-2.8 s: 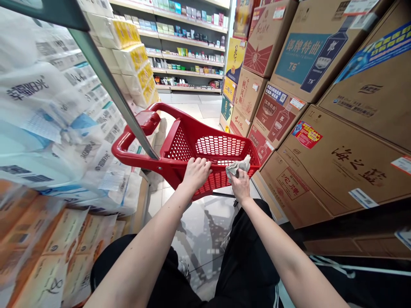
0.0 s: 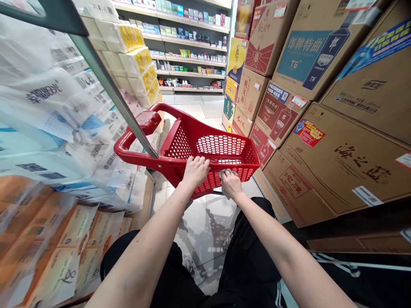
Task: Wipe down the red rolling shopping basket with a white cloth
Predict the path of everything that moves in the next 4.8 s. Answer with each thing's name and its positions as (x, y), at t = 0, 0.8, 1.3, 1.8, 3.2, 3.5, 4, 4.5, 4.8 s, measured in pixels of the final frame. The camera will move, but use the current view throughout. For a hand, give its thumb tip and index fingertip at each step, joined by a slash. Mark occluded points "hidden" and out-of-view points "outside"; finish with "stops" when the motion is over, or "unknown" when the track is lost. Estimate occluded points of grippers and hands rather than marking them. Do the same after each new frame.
white cloth: (224, 175) (217, 178) (224, 179) (220, 188) (222, 182) (224, 182) (227, 179) (230, 184) (229, 183)
right hand: (224, 180)/(222, 172) (222, 172)/(220, 163) (227, 175)/(229, 175) (221, 178)/(224, 180) (231, 171)/(230, 175) (231, 170)/(231, 175) (238, 171)/(235, 176) stops

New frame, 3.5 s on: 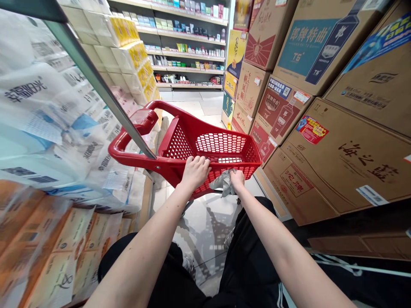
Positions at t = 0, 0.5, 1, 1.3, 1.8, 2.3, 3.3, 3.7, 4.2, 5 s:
white cloth: (223, 182) (227, 180) (230, 185) (229, 184) (233, 183) (231, 182) (222, 174) (207, 172) (232, 172) (205, 171)
left hand: (211, 168)/(208, 167) (210, 167)/(207, 167) (211, 168)/(207, 167) (210, 167)/(206, 167) (210, 168)/(206, 167) (209, 168)/(205, 168) (191, 166)/(186, 166) (184, 165)/(180, 165) (187, 165)/(183, 167) (177, 171)/(184, 164)
right hand: (231, 170)/(231, 176) (238, 171)/(235, 176) (238, 174)/(237, 180) (236, 172)/(235, 178) (240, 173)/(239, 178) (243, 169)/(240, 175) (224, 169)/(225, 165) (207, 167)/(209, 164) (235, 166)/(235, 164) (206, 167)/(208, 165)

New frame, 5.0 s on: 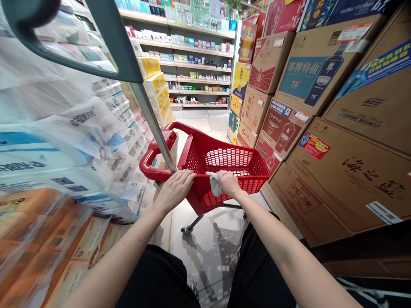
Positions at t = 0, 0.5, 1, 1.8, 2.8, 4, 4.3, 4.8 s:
red rolling shopping basket: (211, 168) (211, 165) (214, 164) (219, 162) (220, 163) (221, 160) (220, 159) (219, 158)
white cloth: (215, 183) (220, 181) (218, 178) (217, 178) (220, 191) (211, 177) (210, 177) (200, 177)
left hand: (192, 182)/(198, 175) (183, 172)/(178, 169) (193, 171)/(188, 171) (198, 171)/(194, 171) (203, 169)/(200, 167) (194, 169)/(191, 172) (191, 166)/(186, 174) (194, 166)/(191, 175)
right hand: (216, 179)/(218, 177) (218, 176)/(223, 175) (221, 173)/(221, 171) (224, 176)/(220, 168) (221, 191)/(221, 186) (213, 162)/(210, 166) (214, 169)/(211, 165) (207, 165)/(205, 161)

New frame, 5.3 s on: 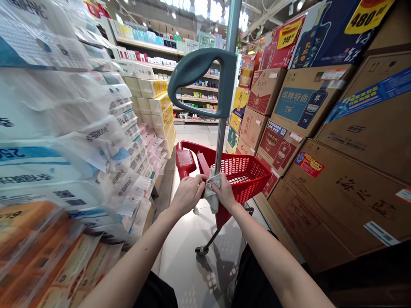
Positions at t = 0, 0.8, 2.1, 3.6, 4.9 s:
red rolling shopping basket: (225, 172) (227, 174) (224, 175) (213, 175) (211, 173)
white cloth: (212, 190) (218, 179) (236, 183) (233, 177) (234, 188)
left hand: (204, 182)/(207, 180) (202, 180)/(202, 192) (225, 188)/(223, 191) (211, 182)/(211, 186) (203, 173)/(203, 178)
right hand: (211, 182)/(215, 178) (221, 173)/(223, 169) (238, 175)/(238, 172) (236, 164)/(237, 164) (235, 185)/(233, 180)

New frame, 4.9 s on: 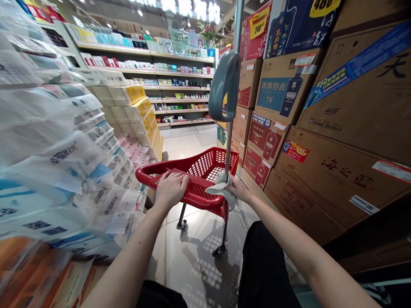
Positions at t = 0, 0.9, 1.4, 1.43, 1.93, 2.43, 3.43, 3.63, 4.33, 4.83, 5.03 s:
white cloth: (222, 188) (216, 179) (221, 166) (220, 163) (220, 178) (221, 176) (232, 170) (228, 176) (223, 187) (211, 188) (209, 183)
left hand: (187, 178)/(189, 183) (188, 178)/(190, 184) (189, 178)/(190, 184) (189, 178)/(190, 184) (191, 178)/(192, 184) (193, 178)/(194, 184) (200, 171)/(199, 178) (199, 171)/(198, 178) (192, 174)/(192, 178) (178, 173)/(177, 180) (179, 174)/(178, 181)
right hand: (222, 185)/(220, 180) (225, 169)/(223, 164) (229, 150)/(224, 153) (230, 146)/(225, 148) (224, 170)/(222, 173) (225, 165)/(223, 168) (235, 174)/(236, 170) (235, 182)/(232, 178) (225, 181)/(223, 187) (219, 189)/(219, 184) (214, 187)/(218, 186)

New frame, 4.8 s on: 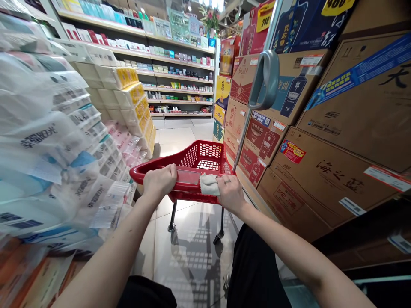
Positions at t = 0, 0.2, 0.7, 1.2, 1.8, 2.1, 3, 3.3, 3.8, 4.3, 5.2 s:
white cloth: (209, 184) (207, 179) (212, 173) (214, 168) (215, 172) (214, 167) (212, 166) (210, 164) stops
left hand: (175, 167)/(172, 174) (176, 168)/(173, 175) (185, 170)/(180, 176) (194, 170)/(187, 176) (195, 173)/(190, 176) (195, 168)/(189, 174) (193, 164)/(189, 170) (198, 165)/(191, 169) (204, 181)/(193, 166) stops
right hand: (218, 186)/(218, 181) (213, 183)/(216, 183) (218, 176)/(220, 175) (215, 171)/(215, 166) (213, 163)/(212, 169) (213, 168)/(210, 163) (207, 180)/(208, 164) (205, 179)/(208, 159) (210, 177)/(210, 160) (210, 173)/(207, 163) (208, 162)/(206, 162)

